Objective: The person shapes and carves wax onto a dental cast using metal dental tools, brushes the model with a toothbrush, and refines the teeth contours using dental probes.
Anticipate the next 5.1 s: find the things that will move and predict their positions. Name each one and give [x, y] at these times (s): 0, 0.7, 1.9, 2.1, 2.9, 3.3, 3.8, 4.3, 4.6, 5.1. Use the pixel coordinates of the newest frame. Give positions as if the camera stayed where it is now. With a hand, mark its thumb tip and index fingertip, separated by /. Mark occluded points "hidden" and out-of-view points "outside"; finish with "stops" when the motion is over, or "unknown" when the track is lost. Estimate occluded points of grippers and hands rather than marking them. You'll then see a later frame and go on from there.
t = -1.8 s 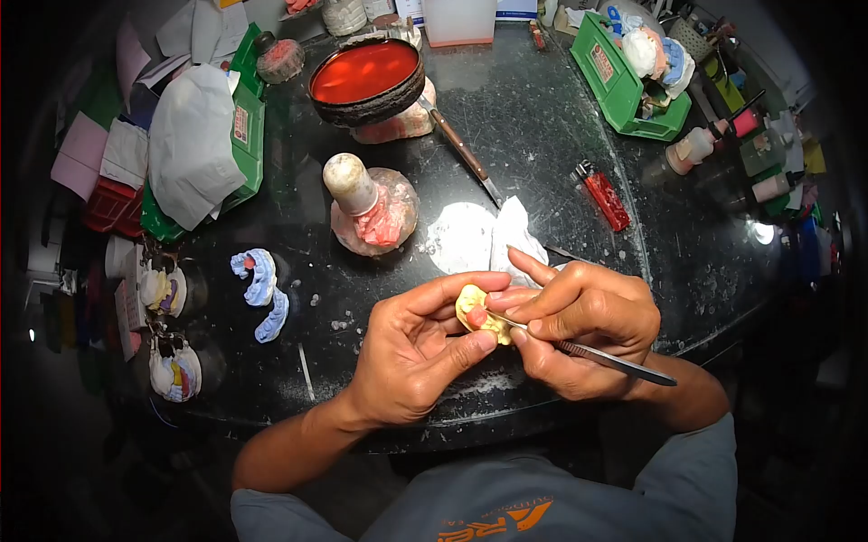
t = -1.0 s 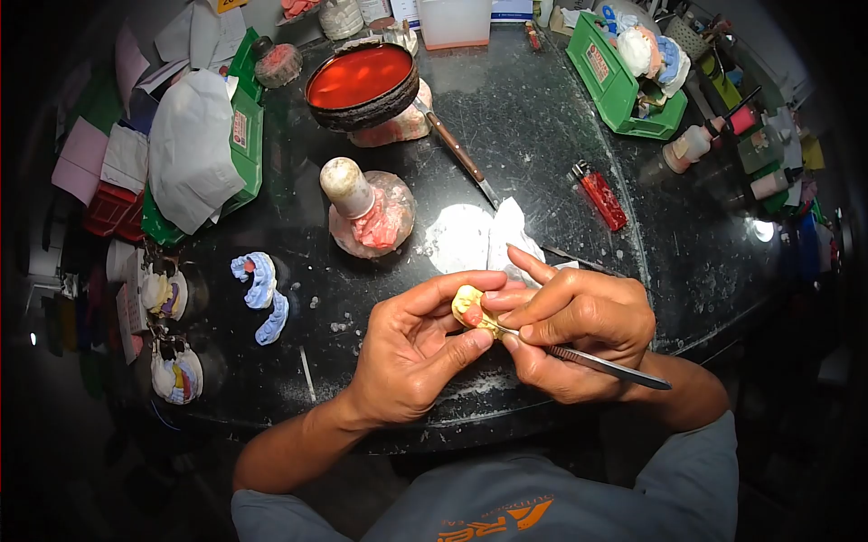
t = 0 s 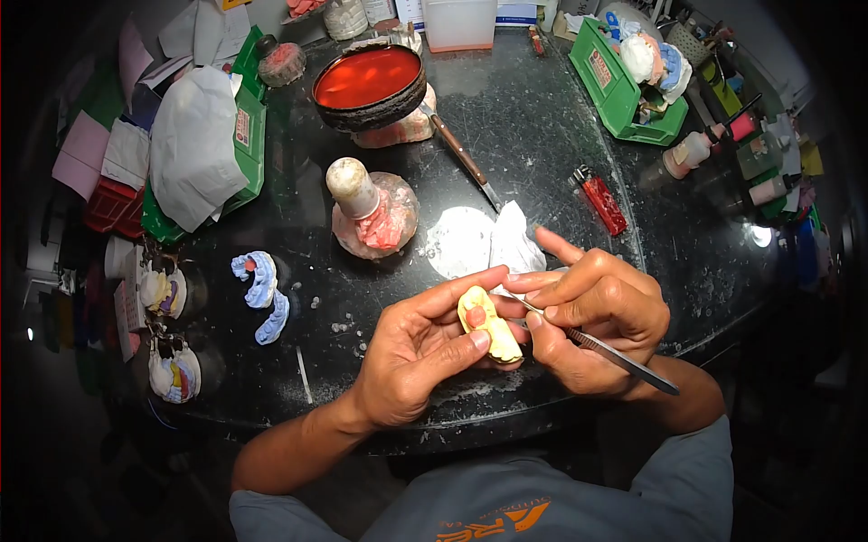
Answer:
flat-handled metal scalpel: [595, 346] [586, 353] [586, 348] [586, 350] [583, 352] [584, 358] [584, 359] stops
right hand: [529, 318]/[553, 324] [522, 327]/[544, 331] [522, 336]/[531, 328] [519, 337]/[529, 330] [519, 340]/[529, 332] [520, 337]/[537, 334] stops

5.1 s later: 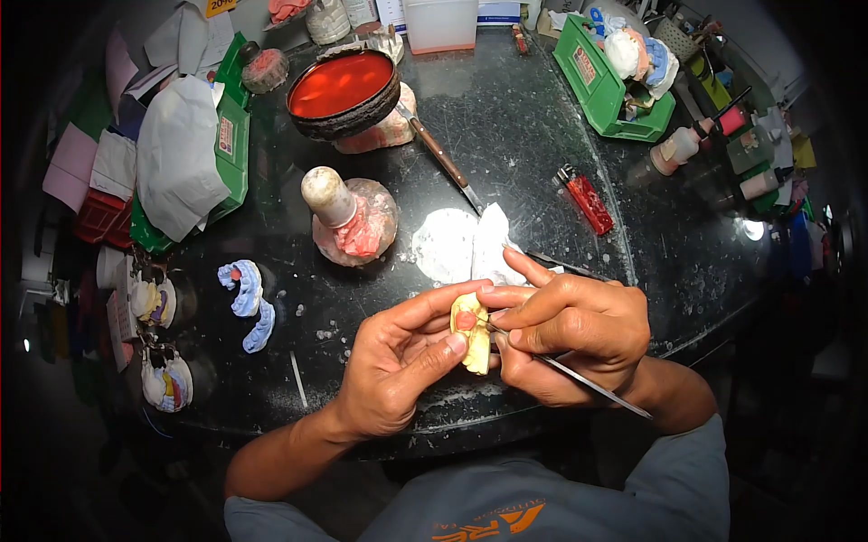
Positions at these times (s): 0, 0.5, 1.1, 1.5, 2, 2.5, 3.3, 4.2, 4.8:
right hand: [500, 344]/[514, 345] [495, 346]/[518, 346] [505, 344]/[522, 342] [509, 341]/[517, 347] [497, 347]/[518, 343] [518, 340]/[533, 343] [509, 348]/[520, 349] stops

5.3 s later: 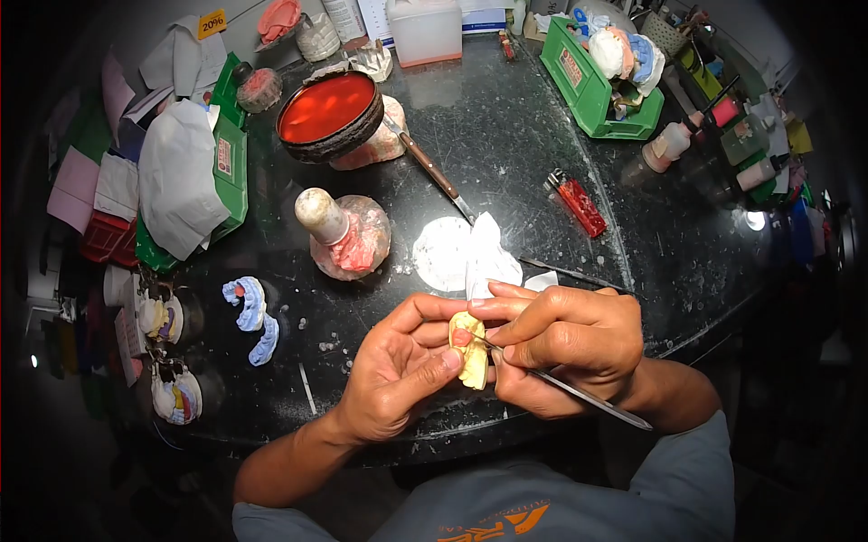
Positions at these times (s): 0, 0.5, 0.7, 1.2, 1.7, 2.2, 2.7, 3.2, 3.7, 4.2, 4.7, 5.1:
yellow dental cast: [469, 348] [470, 351] [471, 350] [468, 348] [449, 345] [449, 345] [446, 343] [444, 335] [440, 334] [444, 334] [430, 343] [429, 343]
flat-handled metal scalpel: [562, 383] [563, 385] [561, 384] [568, 383] [572, 357] [573, 359] [571, 365] [570, 348] [570, 369] [577, 362] [562, 367] [553, 375]
left hand: [455, 355]/[466, 310] [452, 354]/[466, 310] [453, 352]/[465, 309] [454, 352]/[466, 307] [436, 328]/[477, 296] [437, 327]/[472, 296] [429, 320]/[473, 294] [461, 357]/[471, 282] [451, 343]/[426, 253] [452, 345]/[442, 261] [457, 353]/[414, 246] [455, 352]/[418, 245]
right hand: [501, 357]/[517, 359] [493, 361]/[516, 359] [492, 357]/[518, 359] [502, 354]/[512, 356] [499, 346]/[511, 342] [500, 348]/[514, 345] [499, 359]/[513, 352] [506, 326]/[518, 327] [505, 339]/[515, 341] [511, 343]/[522, 345] [484, 362]/[495, 358] [479, 368]/[480, 364]

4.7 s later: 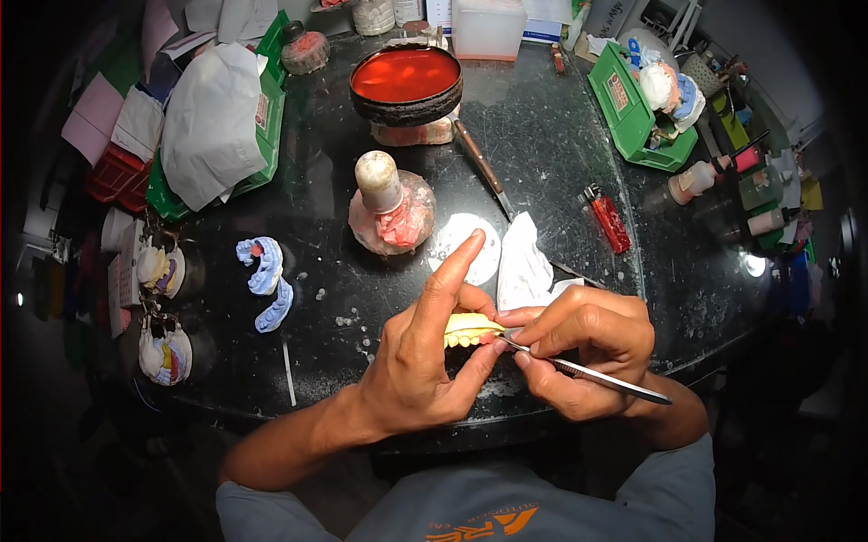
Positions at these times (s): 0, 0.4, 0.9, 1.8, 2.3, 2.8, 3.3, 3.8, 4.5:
flat-handled metal scalpel: [580, 370] [571, 377] [576, 374] [617, 358] [608, 300] [615, 311] [620, 321] stops
left hand: [487, 343]/[473, 229] [486, 342]/[477, 229] [497, 344]/[481, 234] [507, 360]/[471, 228] [492, 351]/[474, 318] [494, 340]/[481, 308] [487, 333]/[472, 304] [493, 337]/[481, 304] [496, 336]/[482, 296]
right hand: [521, 353]/[535, 350] [514, 359]/[519, 354] [522, 355]/[533, 350] [559, 362]/[579, 361] [584, 280]/[573, 280] [567, 266]/[576, 257] [658, 260]/[661, 267] [759, 103]/[756, 100] [750, 58]/[749, 58]

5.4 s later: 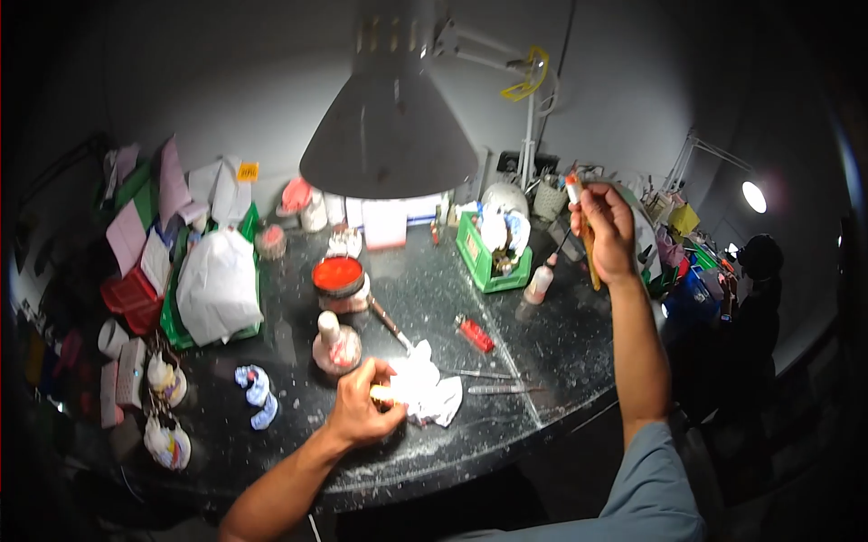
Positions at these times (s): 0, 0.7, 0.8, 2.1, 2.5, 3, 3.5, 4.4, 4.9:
yellow dental cast: [387, 394] [383, 393] [383, 393] [379, 394] [379, 393] [378, 392] [386, 390] [397, 380] [414, 382]
yellow toothbrush: [585, 233] [461, 325] [452, 328] [440, 389] [444, 385] [457, 368] [459, 368] [453, 352] [448, 346]
left hand: [405, 402]/[391, 376] [403, 398]/[382, 362] [402, 398]/[380, 359] [396, 397]/[376, 355] [400, 397]/[381, 364] [387, 398]/[384, 376] [389, 389]/[396, 377] [387, 378]/[402, 366] [397, 386]/[414, 372]
right hand: [585, 194]/[577, 193] [460, 316]/[449, 309] [453, 324]/[441, 317] [432, 400]/[409, 393] [435, 392]/[412, 387] [438, 385]/[418, 376] [441, 388]/[421, 377] [449, 373]/[428, 365] [447, 365]/[436, 366]

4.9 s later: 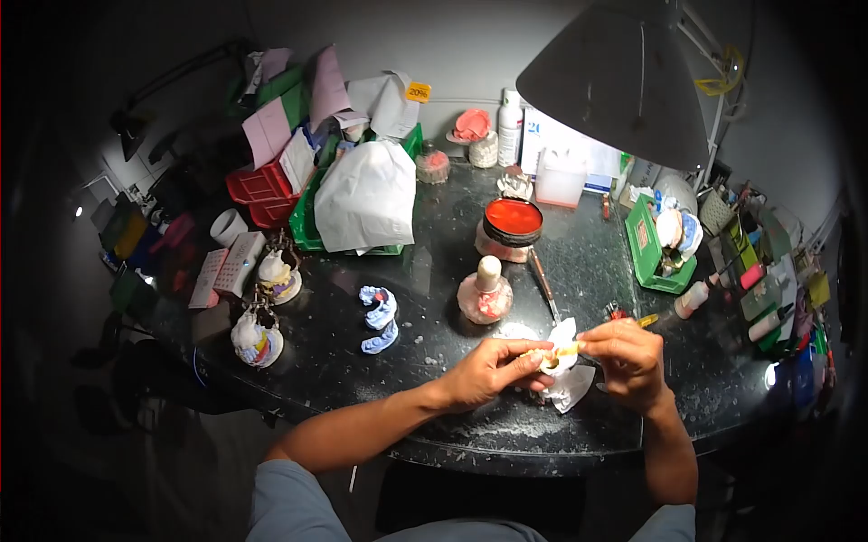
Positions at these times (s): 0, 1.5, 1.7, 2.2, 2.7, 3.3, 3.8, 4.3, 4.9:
yellow dental cast: [553, 359] [538, 363] [538, 359] [532, 360] [509, 363] [514, 363] [514, 361] [517, 367] [519, 375]
yellow toothbrush: [606, 335] [585, 351] [620, 334] [655, 331] [636, 331] stops
thin metal dental probe: hidden hidden [613, 361] [613, 361] [613, 361] [610, 343] [616, 356] [566, 392] [553, 387]
left hand: [538, 358]/[556, 348] [529, 345]/[549, 359] [527, 345]/[550, 359] [518, 333]/[547, 354] [504, 315]/[521, 359] [536, 388]/[524, 349] [538, 379]/[522, 344] [539, 387]/[523, 352] [534, 393]/[527, 359]
right hand: [594, 354]/[586, 351] [588, 363]/[575, 360] [607, 345]/[595, 341] [643, 318]/[639, 305] [628, 344]/[632, 338] [613, 352]/[618, 344] [628, 358]/[627, 329] [553, 408]/[555, 402] [539, 400]/[537, 383]

